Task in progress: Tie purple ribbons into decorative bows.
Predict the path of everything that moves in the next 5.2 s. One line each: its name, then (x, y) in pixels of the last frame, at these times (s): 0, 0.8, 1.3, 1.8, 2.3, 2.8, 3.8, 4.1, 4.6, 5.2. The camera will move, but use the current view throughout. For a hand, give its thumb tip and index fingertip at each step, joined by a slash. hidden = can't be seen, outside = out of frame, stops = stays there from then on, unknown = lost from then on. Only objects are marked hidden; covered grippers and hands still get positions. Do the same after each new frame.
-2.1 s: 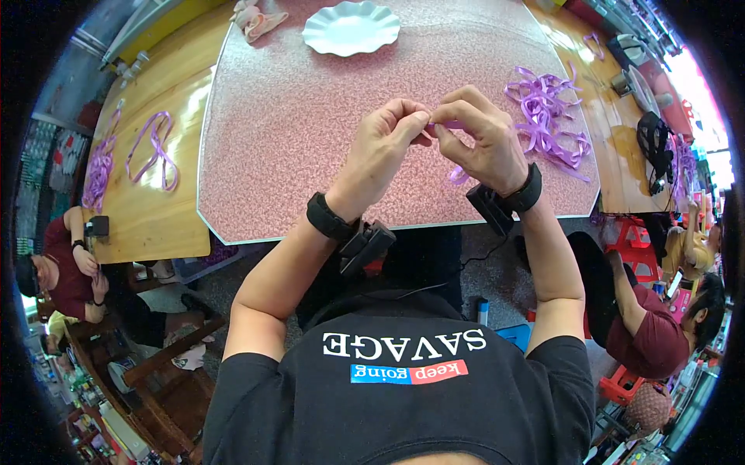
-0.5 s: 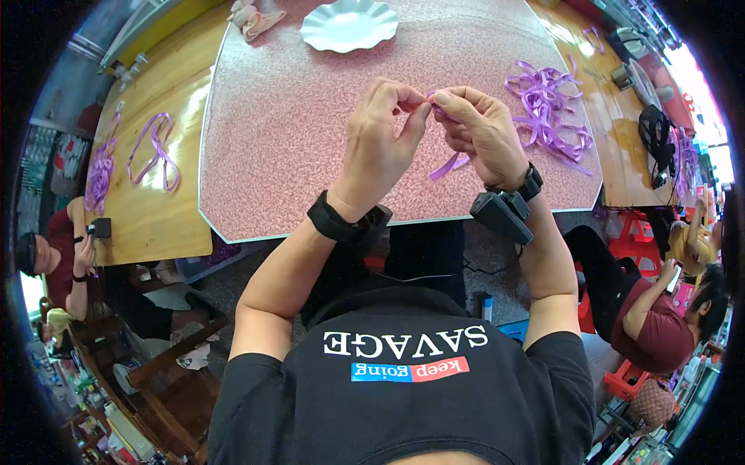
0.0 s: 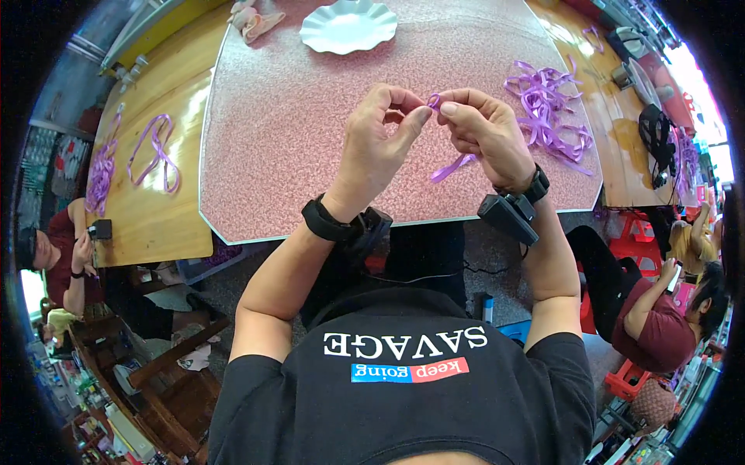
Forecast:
purple ribbon strand: (452, 167) (456, 170) (457, 166) (462, 162) (458, 167) (400, 127) (438, 139) (342, 127) (444, 151) (442, 119)
left hand: (423, 112)/(418, 103) (434, 119)/(428, 113) (432, 119)/(427, 114) (429, 118)/(425, 113) (428, 119)/(423, 125) (355, 130)/(362, 145) (433, 141)/(432, 124) (443, 153)/(454, 128) (440, 159)/(440, 141) (341, 115)/(341, 111)
right hand: (447, 102)/(437, 102) (443, 119)/(438, 112) (443, 122)/(440, 112) (445, 123)/(439, 111) (443, 126)/(442, 118) (464, 118)/(454, 109) (461, 142)/(459, 131) (450, 143)/(439, 142) (458, 146)/(447, 153) (555, 154)/(551, 156)

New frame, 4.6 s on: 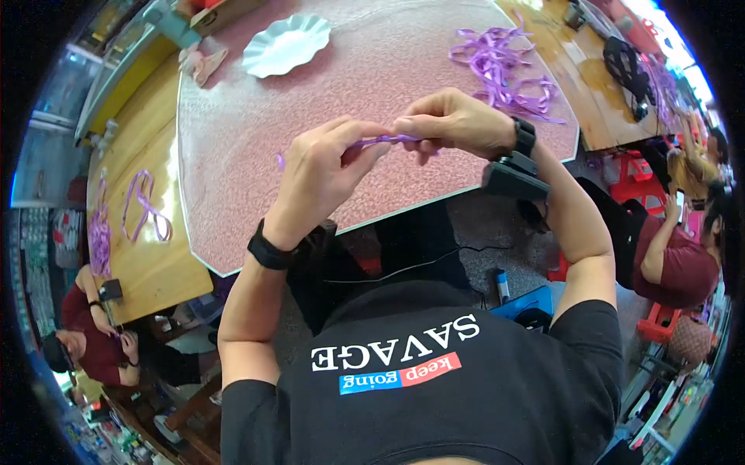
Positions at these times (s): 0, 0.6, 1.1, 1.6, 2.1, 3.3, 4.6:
purple ribbon strand: (390, 139) (385, 109) (343, 131) (390, 97) (468, 117) (349, 119) (391, 109)
left hand: (386, 148)/(383, 131) (288, 133)/(289, 130) (325, 131)/(321, 126) (305, 141)/(306, 138) (245, 137)/(256, 141) (227, 114)/(234, 104) (214, 139)/(218, 129)
right hand: (400, 131)/(397, 141) (514, 110)/(512, 115) (468, 112)/(458, 107) (444, 93)/(431, 101) (541, 71)/(529, 74) (473, 147)/(462, 157) (567, 98)/(555, 90)

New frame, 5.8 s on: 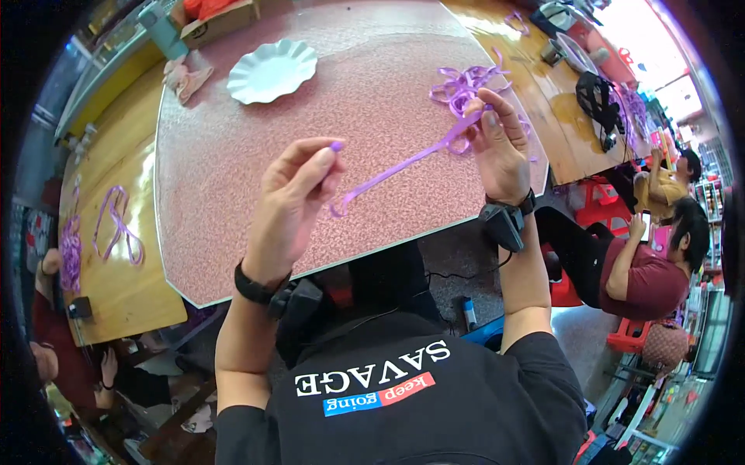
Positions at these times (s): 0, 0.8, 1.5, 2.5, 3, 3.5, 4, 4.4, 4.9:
purple ribbon strand: (396, 169) (365, 185) (374, 164) (377, 164) (375, 164) (376, 169) (360, 162) (377, 160) (378, 160)
left hand: (322, 153)/(337, 143) (351, 154)/(364, 147) (363, 160)/(369, 155) (370, 172)/(370, 164) (373, 175)/(372, 165) (370, 176)/(365, 172) (373, 169)/(373, 149) (368, 168)/(374, 158) (371, 166)/(372, 170)
right hand: (490, 118)/(480, 91) (392, 151)/(378, 140) (387, 150)/(378, 140) (387, 162)/(379, 154) (386, 166)/(380, 155) (386, 177)/(378, 164) (388, 161)/(381, 153) stops

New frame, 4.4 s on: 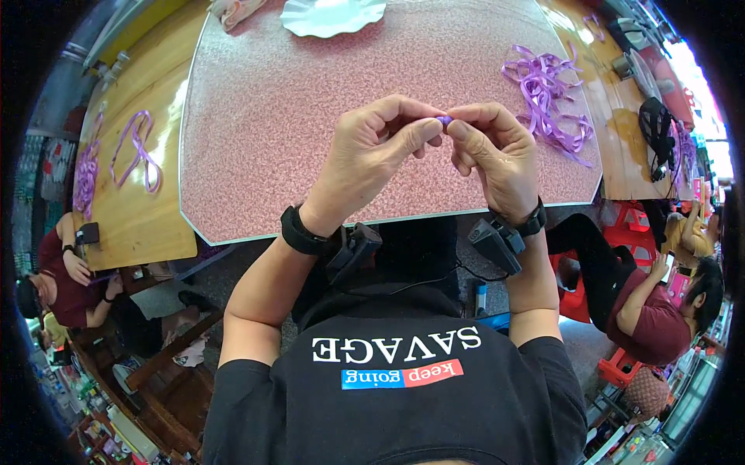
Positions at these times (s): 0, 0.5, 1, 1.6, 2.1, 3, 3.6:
left hand: (435, 127)/(441, 118) (439, 126)/(437, 131) (434, 106)/(440, 115) (432, 106)/(442, 121) (434, 109)/(431, 117) (440, 115)/(433, 127) (427, 100)/(445, 123)
right hand: (457, 128)/(452, 115) (455, 125)/(451, 115) (447, 117)/(444, 105) (453, 120)/(448, 105) (445, 122)/(444, 109) (451, 118)/(446, 107) (451, 119)/(445, 105)

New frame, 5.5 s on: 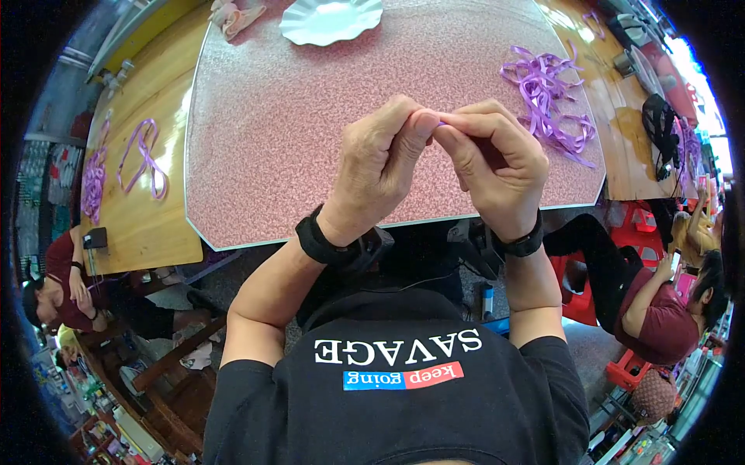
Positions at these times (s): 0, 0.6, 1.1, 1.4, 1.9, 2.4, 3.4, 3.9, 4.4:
purple ribbon strand: (441, 123) (435, 110) (449, 120) (443, 121) (439, 122) (439, 124) (437, 126) (429, 112) (454, 120)
left hand: (435, 121)/(434, 124) (421, 100)/(440, 121) (433, 120)/(439, 123) (432, 122)/(438, 124) (426, 123)/(433, 123) (426, 121)/(429, 134) (431, 119)/(426, 136) (417, 103)/(433, 125) (431, 119)/(441, 123)
right hand: (439, 138)/(441, 125) (442, 118)/(439, 106) (450, 131)/(447, 109) (451, 131)/(448, 111) (451, 131)/(446, 114) (447, 131)/(440, 118) (442, 137)/(442, 125) (435, 123)/(430, 111) (452, 130)/(449, 111)

